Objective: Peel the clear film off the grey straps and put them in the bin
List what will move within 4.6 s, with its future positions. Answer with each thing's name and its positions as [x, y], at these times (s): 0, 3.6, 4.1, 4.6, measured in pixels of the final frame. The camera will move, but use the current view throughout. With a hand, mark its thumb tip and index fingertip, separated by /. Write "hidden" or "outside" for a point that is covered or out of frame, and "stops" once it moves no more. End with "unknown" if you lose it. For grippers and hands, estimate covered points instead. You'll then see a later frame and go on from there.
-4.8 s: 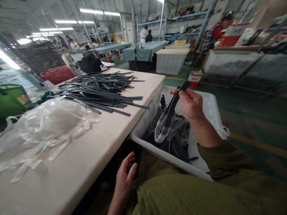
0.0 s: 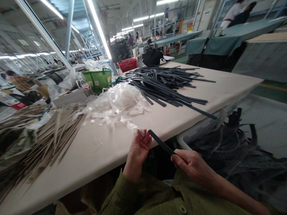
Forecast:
grey strap: [170, 150] [170, 146] [157, 135] [166, 157]
clear film sleeve: [131, 125] [161, 140] [151, 129] [164, 150]
left hand: [139, 129]/[141, 132] [199, 168]/[203, 167] [157, 131]/[160, 132] [159, 122]/[161, 120]

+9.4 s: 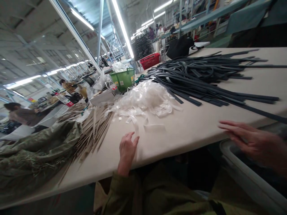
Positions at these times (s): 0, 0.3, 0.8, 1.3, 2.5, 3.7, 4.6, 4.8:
clear film sleeve: [136, 127] [138, 127] [152, 126] [161, 135] [159, 135] [167, 124] [144, 131] [145, 131]
grey strap: hidden hidden hidden hidden hidden [217, 149] [203, 162] [205, 163]
grey strap: hidden hidden hidden hidden hidden [225, 152] [207, 163] [212, 168]
left hand: [137, 138]/[135, 133] [138, 124]/[135, 122] [153, 137]/[153, 138] [168, 151]/[169, 152] [174, 146]/[170, 149] [194, 132]/[191, 133] [167, 136]/[167, 137] [170, 137]/[170, 138]
right hand: [233, 132]/[221, 125] [195, 143]/[186, 138] [181, 145]/[175, 143] [164, 139]/[161, 130] unknown

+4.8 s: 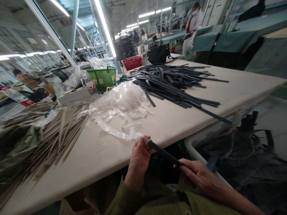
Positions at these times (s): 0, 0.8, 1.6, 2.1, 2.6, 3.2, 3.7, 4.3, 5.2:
clear film sleeve: [117, 133] [123, 134] [167, 140] [169, 142] [168, 146] [162, 141] [161, 138] [161, 136] [171, 182]
grey strap: [170, 158] [174, 156] [187, 154] [188, 156] [185, 158] [180, 154] [176, 150] [169, 143] [178, 191]
grey strap: [176, 161] [179, 152] [200, 146] [202, 154] [206, 162] hidden hidden [270, 181] [252, 155]
left hand: [142, 137]/[144, 138] [149, 135]/[149, 137] [181, 147]/[182, 150] [197, 161]/[199, 162] [209, 170]/[208, 172] [208, 171]/[208, 169] [204, 166]/[204, 165] [205, 169]/[205, 169] [165, 128]/[165, 126]
right hand: [178, 166]/[176, 173] [183, 165]/[184, 170] [203, 164]/[203, 166] [208, 168]/[211, 179] [211, 171]/[210, 181] unknown

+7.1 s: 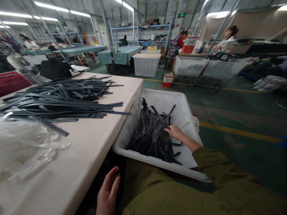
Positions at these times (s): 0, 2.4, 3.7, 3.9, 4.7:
grey strap: hidden hidden hidden [96, 139] [65, 171]
clear film sleeve: hidden hidden outside outside [63, 195]
right hand: [164, 130]/[166, 132] [164, 150]/[163, 147] unknown

